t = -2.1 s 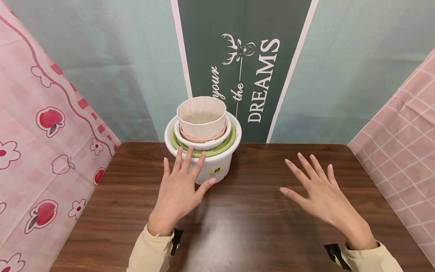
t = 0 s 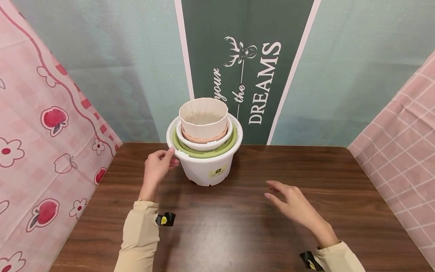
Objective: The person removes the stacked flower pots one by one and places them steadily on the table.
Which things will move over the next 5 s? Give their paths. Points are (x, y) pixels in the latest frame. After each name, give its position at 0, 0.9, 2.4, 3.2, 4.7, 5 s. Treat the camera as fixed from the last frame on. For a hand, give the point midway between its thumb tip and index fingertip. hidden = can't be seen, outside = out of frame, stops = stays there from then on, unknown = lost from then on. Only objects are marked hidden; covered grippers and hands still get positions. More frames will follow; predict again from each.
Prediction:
right hand: (271, 191) (267, 183) (259, 152) (249, 137) (237, 120) (234, 117)

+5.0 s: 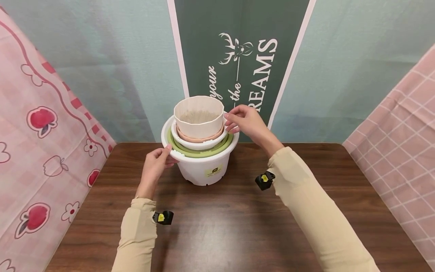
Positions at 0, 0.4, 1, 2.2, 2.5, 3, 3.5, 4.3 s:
cream ribbed flower pot: (199, 121) (199, 121) (199, 121) (199, 121) (200, 121) (200, 120) (201, 116) (203, 111)
right hand: (230, 116) (228, 115) (225, 113) (225, 115) (226, 116) (229, 117) (232, 114) (238, 108)

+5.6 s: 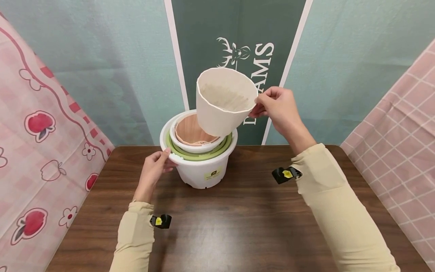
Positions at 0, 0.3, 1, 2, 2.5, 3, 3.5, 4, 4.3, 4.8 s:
cream ribbed flower pot: (224, 104) (236, 103) (256, 106) (264, 128) (259, 138) (254, 147) (250, 150) (248, 148) stops
right hand: (262, 99) (272, 99) (289, 104) (294, 127) (286, 140) (278, 148) (274, 153) (271, 151) stops

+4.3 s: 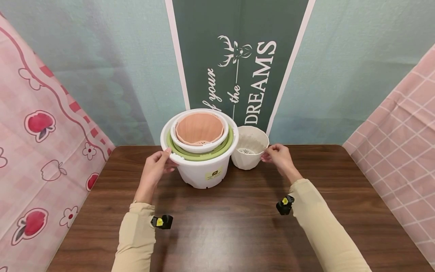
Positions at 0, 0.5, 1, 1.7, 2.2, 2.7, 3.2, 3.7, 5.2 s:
right hand: (271, 150) (270, 150) (271, 148) (270, 142) (265, 139) (255, 135) (248, 134) (240, 132) (228, 126)

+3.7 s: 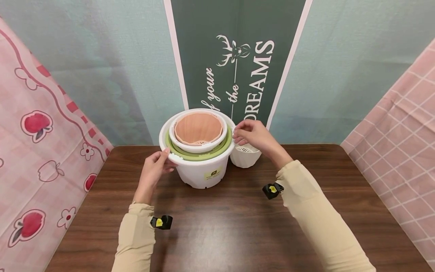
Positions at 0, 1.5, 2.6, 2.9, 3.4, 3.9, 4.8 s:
right hand: (239, 132) (227, 126) stops

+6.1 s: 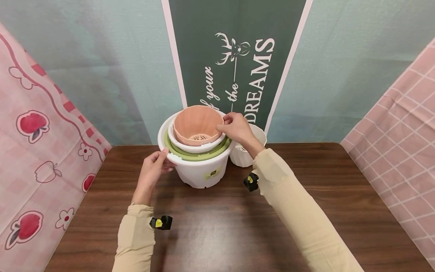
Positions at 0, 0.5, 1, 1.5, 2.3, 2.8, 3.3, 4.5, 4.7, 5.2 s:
peach ribbed flower pot: (198, 127) (200, 126) (200, 126) (200, 125) (201, 125) (201, 123) (202, 122) (203, 121) (204, 120) (207, 117)
right hand: (225, 124) (226, 124) (226, 123) (227, 124) (229, 125) (230, 125) (230, 124) (232, 121) (233, 120) (237, 118)

